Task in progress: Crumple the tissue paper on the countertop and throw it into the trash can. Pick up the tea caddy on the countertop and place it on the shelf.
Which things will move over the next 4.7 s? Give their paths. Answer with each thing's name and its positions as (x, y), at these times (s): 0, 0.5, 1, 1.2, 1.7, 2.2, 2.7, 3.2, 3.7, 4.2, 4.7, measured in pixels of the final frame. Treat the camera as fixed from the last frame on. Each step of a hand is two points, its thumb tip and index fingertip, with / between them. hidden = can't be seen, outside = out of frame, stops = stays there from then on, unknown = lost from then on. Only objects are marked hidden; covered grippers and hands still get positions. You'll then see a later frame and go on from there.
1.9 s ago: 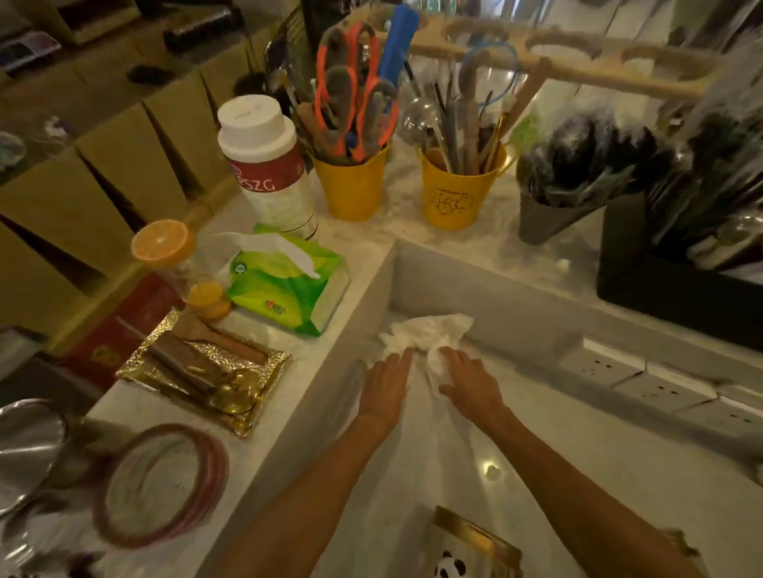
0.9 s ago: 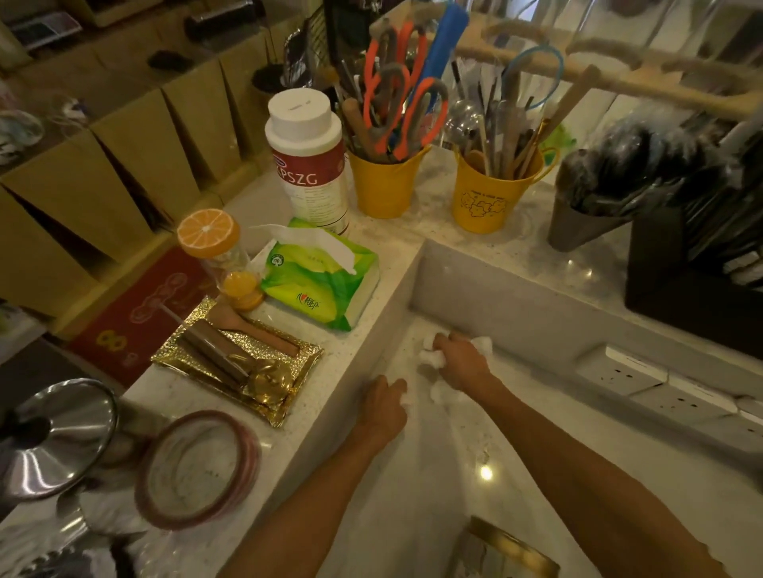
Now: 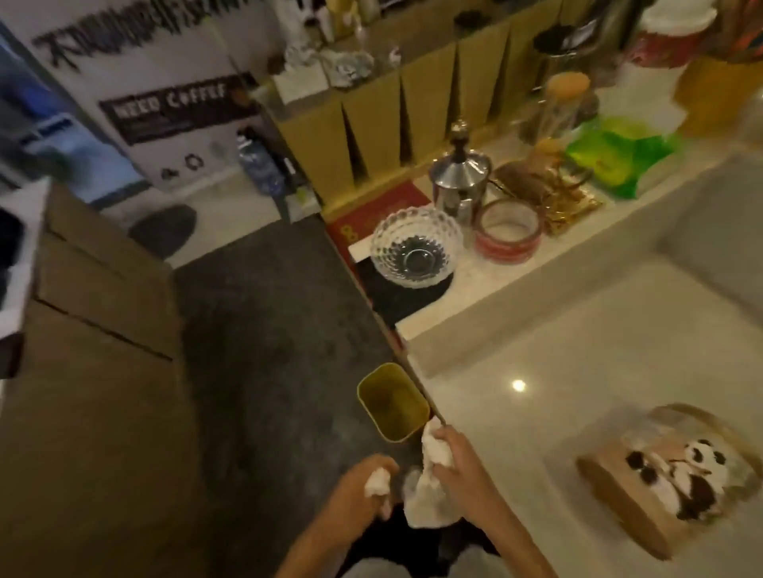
small white tissue: (409, 387) (295, 425) hidden hidden hidden (337, 357) hidden hidden hidden hidden hidden
large white tissue: (430, 483) (358, 417) (384, 396) (401, 412) stops
panda tea caddy with gold lid: (670, 479) (670, 479) (670, 479) (670, 479) (670, 479) (670, 479) (670, 479) (670, 479) (670, 479) (617, 488) (514, 489)
right hand: (434, 460)/(429, 435) (342, 403)/(347, 388) (376, 381)/(385, 364) (394, 401)/(396, 394) (393, 408)/(406, 390) (352, 381)/(354, 388) (413, 553)/(419, 539) outside outside outside/(721, 486) (590, 472)/(577, 446)

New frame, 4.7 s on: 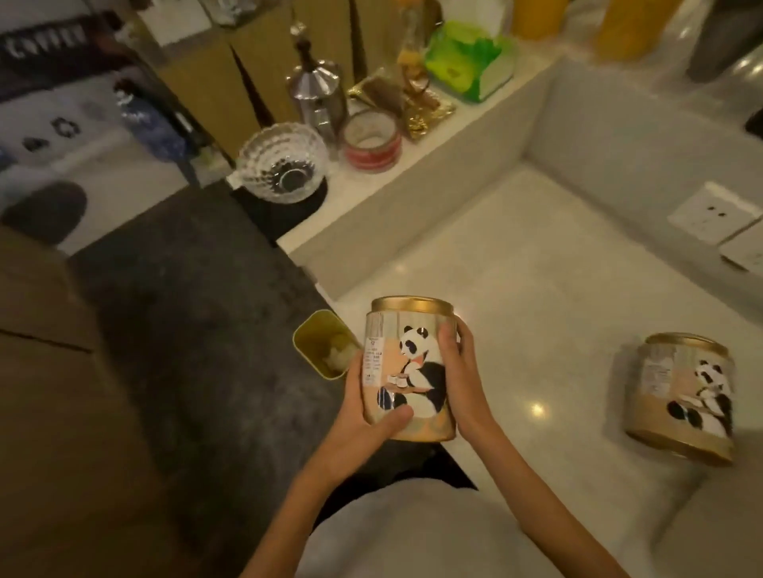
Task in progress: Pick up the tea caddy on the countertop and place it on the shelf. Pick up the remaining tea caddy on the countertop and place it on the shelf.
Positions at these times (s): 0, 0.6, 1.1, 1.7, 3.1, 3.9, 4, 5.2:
panda tea caddy with gold lid: (409, 368) outside hidden hidden hidden hidden hidden hidden
left hand: (417, 411)/(377, 349) outside unknown
right hand: (443, 325)/(442, 313) outside unknown

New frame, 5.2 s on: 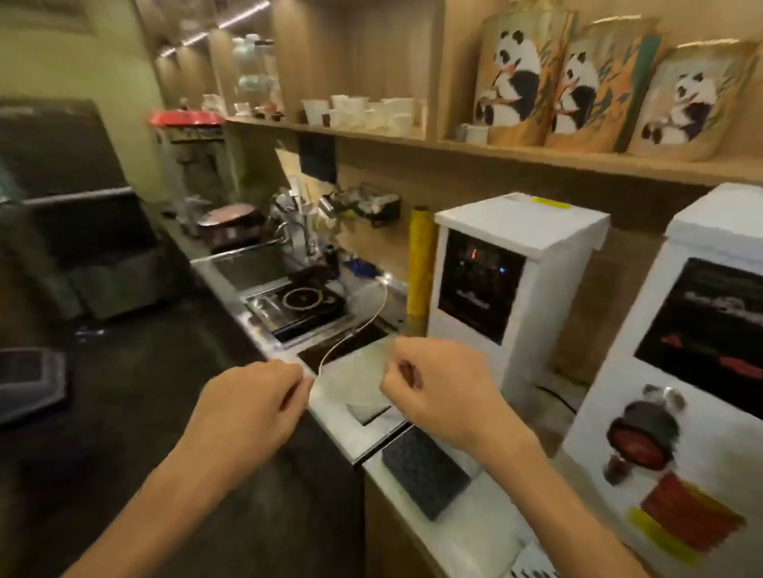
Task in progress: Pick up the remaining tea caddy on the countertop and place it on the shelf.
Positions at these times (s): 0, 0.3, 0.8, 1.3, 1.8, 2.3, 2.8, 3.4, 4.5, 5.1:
smaller panda tea caddy with gold lid: hidden outside outside outside outside outside outside (24, 492) (487, 334) outside
left hand: (308, 387)/(284, 407) outside outside outside outside outside outside outside (280, 377)/(393, 254) outside
right hand: (385, 366)/(406, 385) outside outside outside unknown

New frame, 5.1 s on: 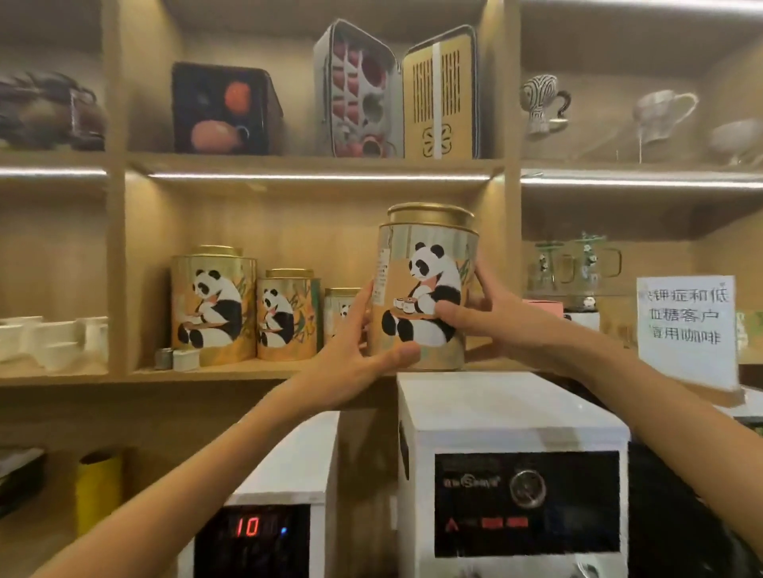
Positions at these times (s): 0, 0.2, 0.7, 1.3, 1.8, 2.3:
smaller panda tea caddy with gold lid: (422, 287) (416, 286) (411, 315) (403, 325) stops
left hand: (421, 344)/(380, 275) (415, 321)/(390, 278) (415, 340)/(398, 318) (404, 348)/(388, 339) (406, 348)/(385, 344) (404, 346)/(383, 349)
right hand: (439, 315)/(452, 252) (419, 303)/(433, 264) (413, 328)/(419, 301) (405, 335)/(413, 315) (406, 341)/(417, 321) (406, 347)/(415, 331)

